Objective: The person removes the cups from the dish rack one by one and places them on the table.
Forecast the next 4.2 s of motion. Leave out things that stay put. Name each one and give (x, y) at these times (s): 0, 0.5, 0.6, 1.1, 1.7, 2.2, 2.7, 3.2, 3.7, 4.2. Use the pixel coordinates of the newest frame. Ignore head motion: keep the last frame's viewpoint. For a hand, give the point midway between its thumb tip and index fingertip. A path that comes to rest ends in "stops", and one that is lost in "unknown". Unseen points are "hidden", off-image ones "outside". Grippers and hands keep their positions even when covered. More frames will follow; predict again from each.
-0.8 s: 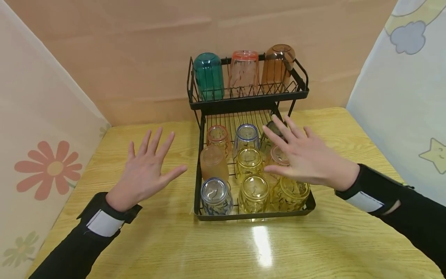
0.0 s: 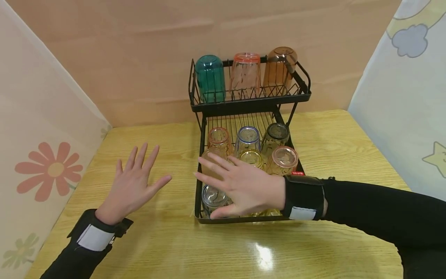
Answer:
clear glass with blue base: (215, 199) (215, 199) (215, 199) (212, 203) (202, 194) (184, 175) (158, 149) (140, 147) (144, 153) (147, 158)
left hand: (165, 164) (152, 172) (150, 173) (148, 169) (154, 151) (143, 138) (121, 140) (128, 144) (138, 138) (139, 140)
right hand: (206, 195) (201, 211) (203, 211) (206, 209) (191, 189) (172, 162) (166, 132) (151, 134) (157, 145) (186, 186)

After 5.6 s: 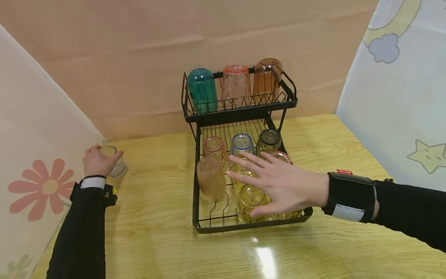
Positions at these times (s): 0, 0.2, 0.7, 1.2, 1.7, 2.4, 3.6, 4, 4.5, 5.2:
yellow glass tumbler: (251, 203) (251, 203) (251, 203) (251, 203) (251, 203) (252, 205) (205, 154) (181, 160) (158, 154) (151, 156)
left hand: (110, 150) (110, 152) (110, 142) (148, 135) (198, 163) (224, 181) (150, 146) (141, 149) (132, 148) (139, 149)
right hand: (242, 195) (243, 199) (241, 205) (238, 213) (236, 214) (242, 209) (207, 140) (186, 139) (165, 134) (157, 145)

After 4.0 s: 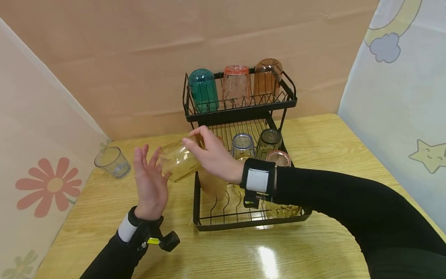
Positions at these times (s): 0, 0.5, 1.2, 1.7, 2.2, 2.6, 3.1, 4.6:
yellow glass tumbler: (181, 157) (160, 152) (153, 154) (157, 162) (153, 158) (142, 156) stops
left hand: (143, 148) (135, 147) (141, 148) (148, 149) (148, 145) (143, 146) (139, 148) (173, 138)
right hand: (187, 138) (167, 133) (159, 144) (190, 181) (227, 195) unknown

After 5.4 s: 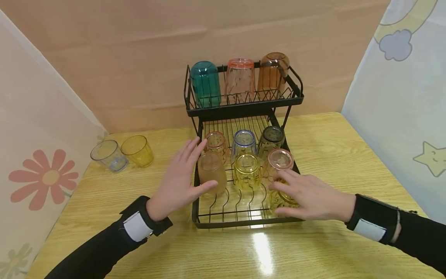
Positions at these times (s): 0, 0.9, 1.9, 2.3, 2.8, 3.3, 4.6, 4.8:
yellow glass tumbler: (284, 198) (288, 189) (278, 144) (264, 147) (247, 153) (208, 163) (169, 145) (169, 146)
right hand: (276, 203) (279, 181) (293, 127) (278, 132) (255, 144) (250, 182) (246, 190) (239, 187)

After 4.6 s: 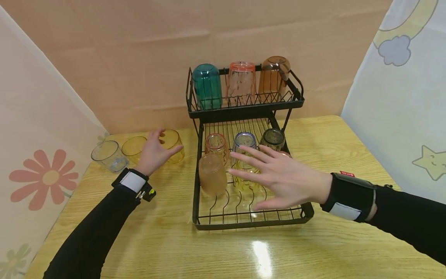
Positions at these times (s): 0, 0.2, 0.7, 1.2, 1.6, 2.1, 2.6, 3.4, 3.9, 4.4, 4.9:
frosted peach tumbler: (213, 174) (213, 174) (213, 174) (213, 174) (213, 174) (213, 174) (213, 174) (214, 177) (212, 167) (216, 157) (227, 151)
left hand: (175, 138) (175, 138) (171, 139) (168, 139) (165, 141) (161, 138) (155, 132) (160, 139) (167, 144) (180, 144) (199, 142)
right hand: (247, 191) (241, 188) (224, 172) unknown

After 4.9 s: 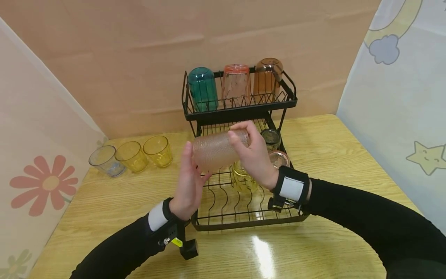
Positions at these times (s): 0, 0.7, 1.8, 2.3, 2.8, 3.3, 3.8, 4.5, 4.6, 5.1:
frosted peach tumbler: (220, 150) (216, 150) (171, 146) (172, 144) (180, 147) stops
left hand: (195, 143) (196, 138) (160, 134) (176, 134) (186, 138) (185, 138) (180, 137) (175, 144) (179, 147) (204, 167)
right hand: (233, 131) (226, 142) (238, 180) (247, 174) (259, 169) (272, 168) (275, 168) (247, 171) (243, 172) (232, 176)

